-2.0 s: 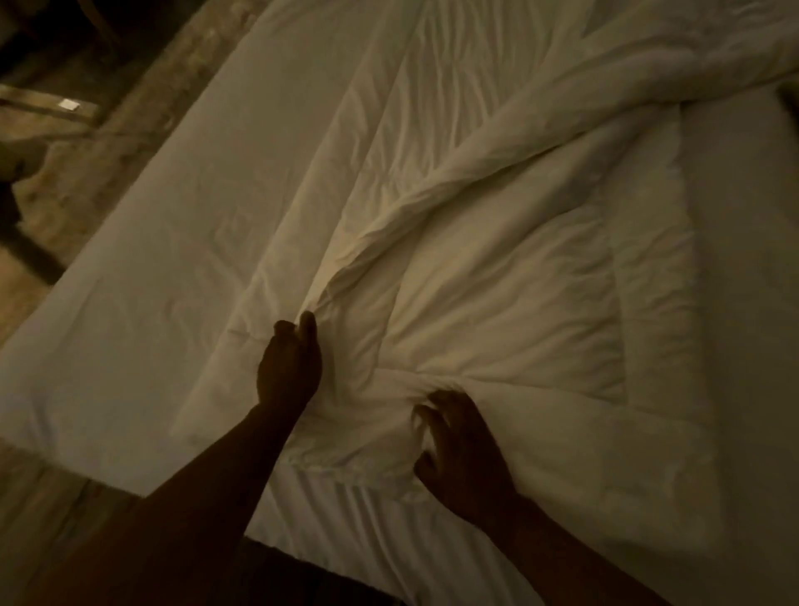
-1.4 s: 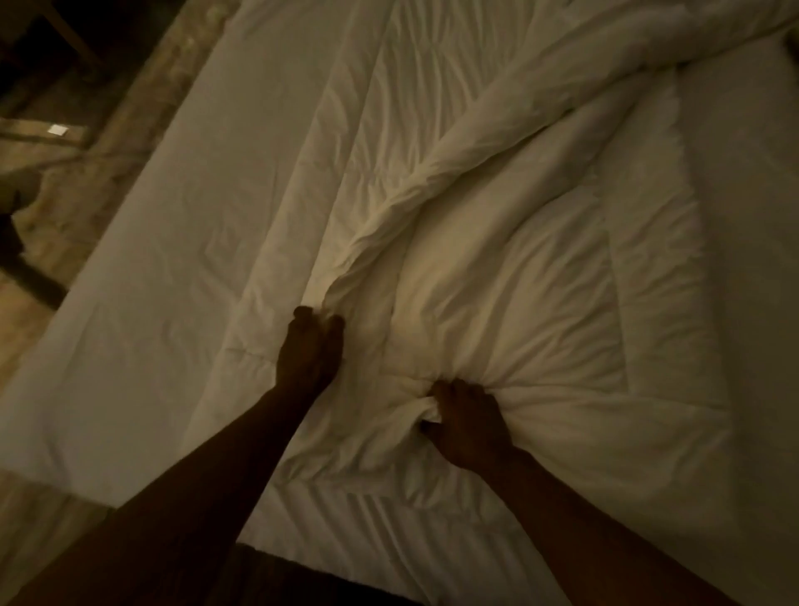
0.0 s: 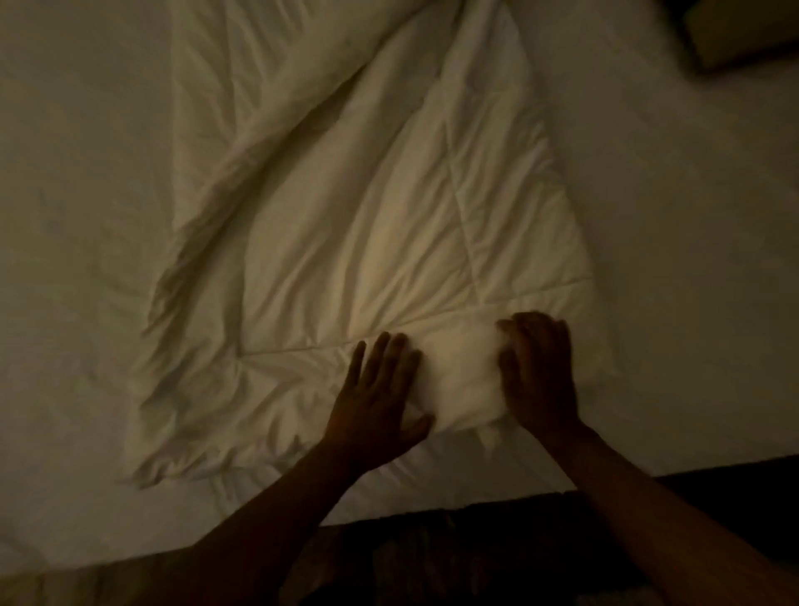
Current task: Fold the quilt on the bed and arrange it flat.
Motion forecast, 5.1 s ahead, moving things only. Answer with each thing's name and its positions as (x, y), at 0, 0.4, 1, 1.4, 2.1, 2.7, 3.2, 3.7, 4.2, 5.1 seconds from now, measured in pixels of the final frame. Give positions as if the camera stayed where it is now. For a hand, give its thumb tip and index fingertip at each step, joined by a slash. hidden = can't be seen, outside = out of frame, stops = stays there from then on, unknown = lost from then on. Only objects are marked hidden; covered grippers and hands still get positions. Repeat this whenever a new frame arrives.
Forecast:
white quilt: (362, 200) (326, 202) (341, 190) (343, 193) (352, 196) (394, 173) (415, 103) (388, 79) (396, 102) (383, 143)
left hand: (430, 415)/(411, 351) (489, 419)/(471, 352) (509, 336)/(493, 345) (475, 420)/(475, 410) (318, 460)/(326, 399) (261, 270)/(242, 242) (287, 175)/(246, 144) (173, 151)/(159, 173) (201, 166)/(184, 190) (269, 322)/(230, 289)
right hand: (510, 349)/(508, 325) (563, 376)/(570, 330) (481, 413)/(508, 365) (560, 389)/(563, 401) (605, 402)/(567, 357) (453, 286)/(479, 294) (295, 79)/(340, 100) (169, 31)/(188, 0) (191, 105)/(201, 76) (458, 269)/(478, 229)

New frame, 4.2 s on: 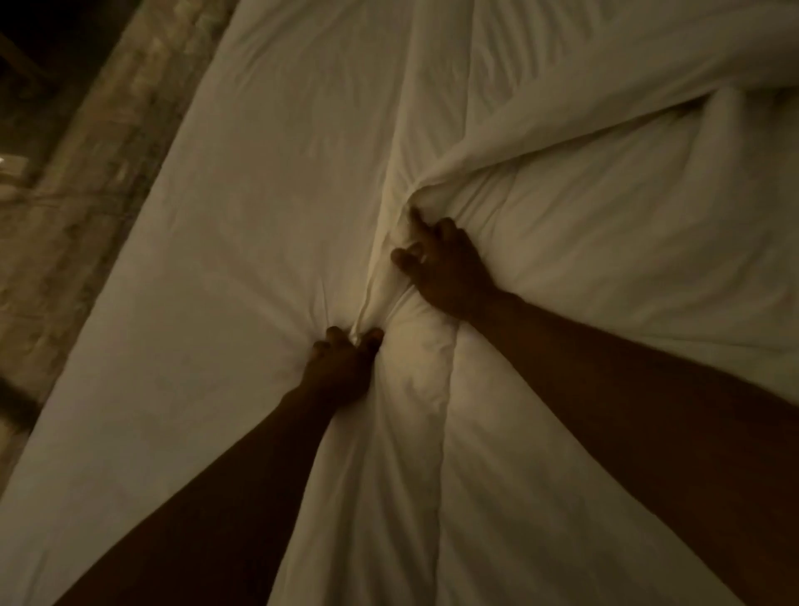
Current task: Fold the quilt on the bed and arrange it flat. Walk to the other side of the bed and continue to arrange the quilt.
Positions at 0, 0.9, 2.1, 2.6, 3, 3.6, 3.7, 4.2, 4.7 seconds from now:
white quilt: (574, 219) (705, 362) (577, 53) stops
left hand: (380, 326)/(340, 331) outside/(395, 581) outside unknown
right hand: (396, 253)/(414, 213) outside outside unknown

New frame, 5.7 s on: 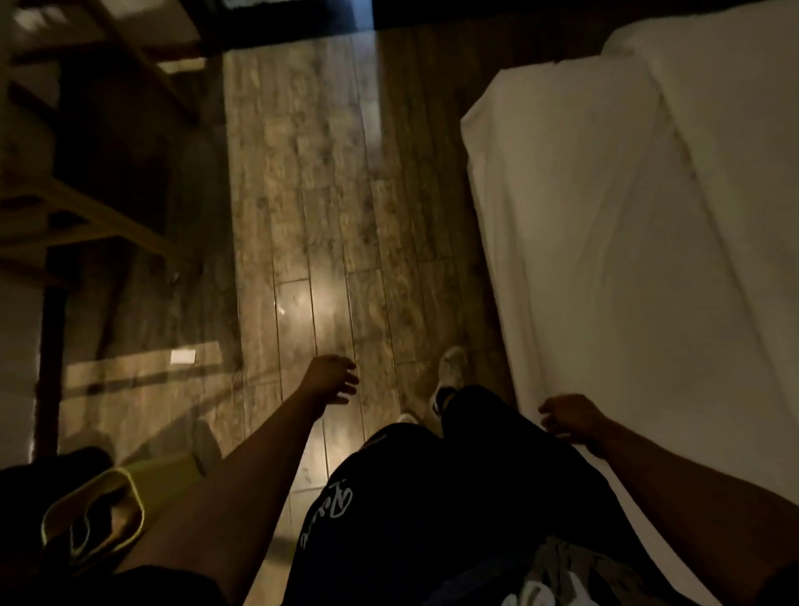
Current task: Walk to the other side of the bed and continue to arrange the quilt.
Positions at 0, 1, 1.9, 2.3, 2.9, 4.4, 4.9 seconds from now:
white quilt: (743, 162) (743, 162) (743, 162) (743, 162) (743, 162) (743, 162) (782, 217)
left hand: (351, 358)/(357, 365) (346, 103)/(347, 114) outside outside outside outside outside
right hand: (546, 415)/(544, 420) (481, 45)/(477, 58) outside outside outside outside outside

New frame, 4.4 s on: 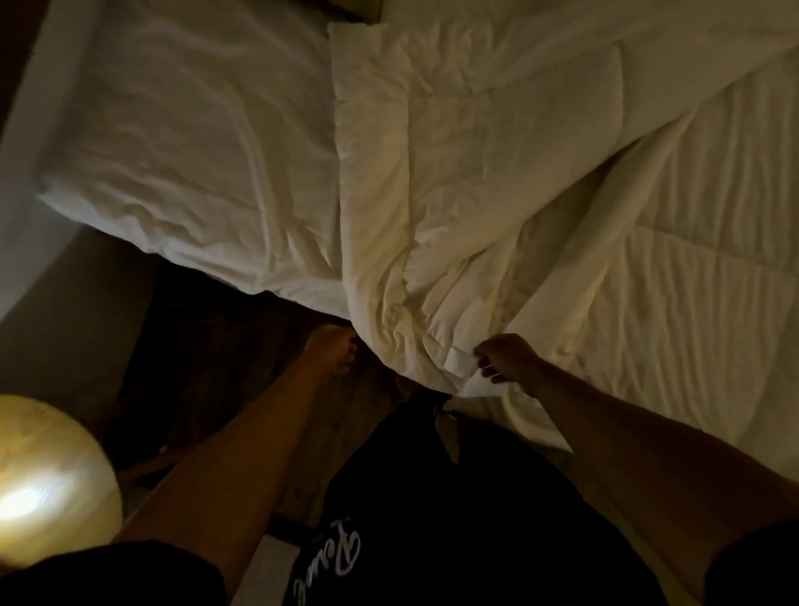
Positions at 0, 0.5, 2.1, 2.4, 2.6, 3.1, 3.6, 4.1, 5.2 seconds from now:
white quilt: (587, 212) (542, 198) hidden (583, 207) (574, 205) (556, 198) (575, 194) (588, 219) (621, 234)
left hand: (353, 326)/(353, 335) (379, 230)/(351, 237) unknown
right hand: (473, 344)/(473, 352) (360, 196)/(391, 179) unknown

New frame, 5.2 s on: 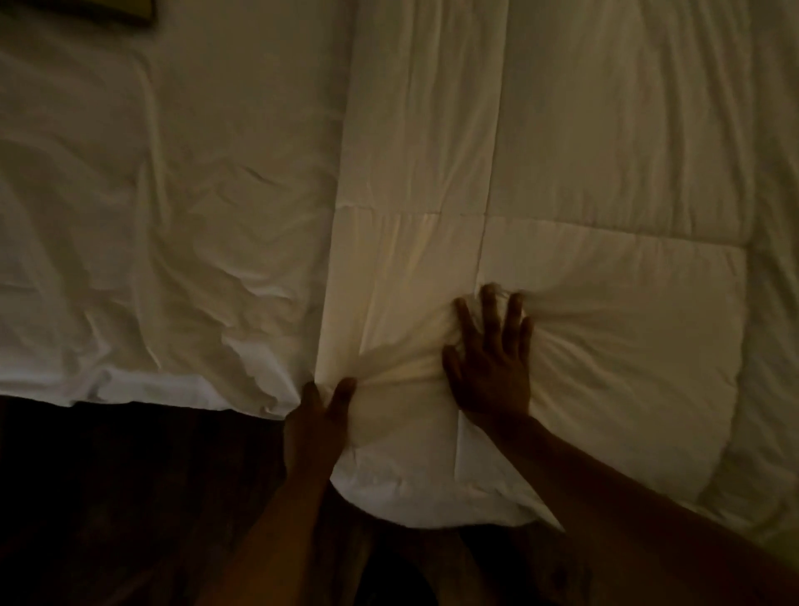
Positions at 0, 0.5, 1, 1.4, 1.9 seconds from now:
white quilt: (549, 212) (563, 245) (571, 268) (588, 307) (608, 337)
left hand: (351, 374)/(326, 382) (396, 470)/(357, 428) (378, 519)/(361, 517) (411, 567)/(374, 548) outside/(361, 578)
right hand: (450, 349)/(469, 302) (490, 370)/(518, 329) (504, 506)/(520, 458) (527, 553)/(527, 532) (586, 563)/(577, 546)

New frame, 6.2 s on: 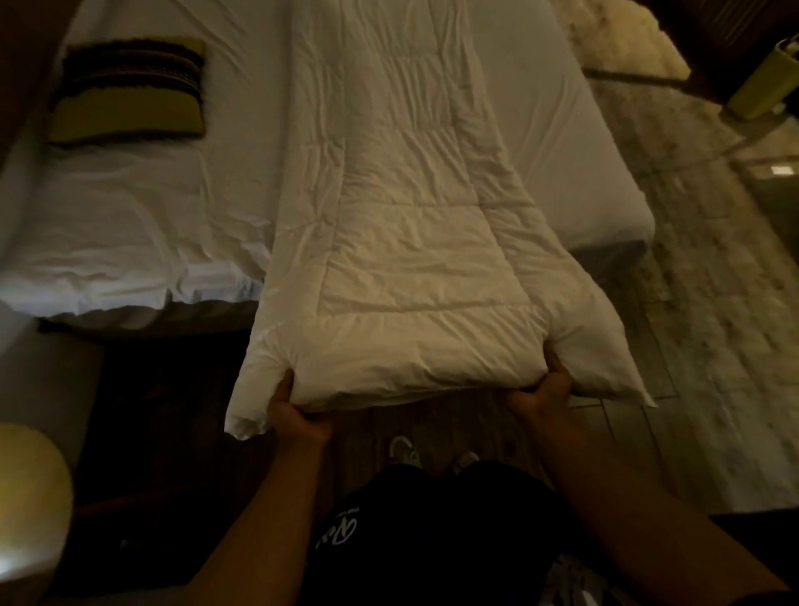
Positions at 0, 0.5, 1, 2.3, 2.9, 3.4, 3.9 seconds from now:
white quilt: hidden (433, 229) (430, 203) (398, 71) (388, 55) (384, 65) (397, 109)

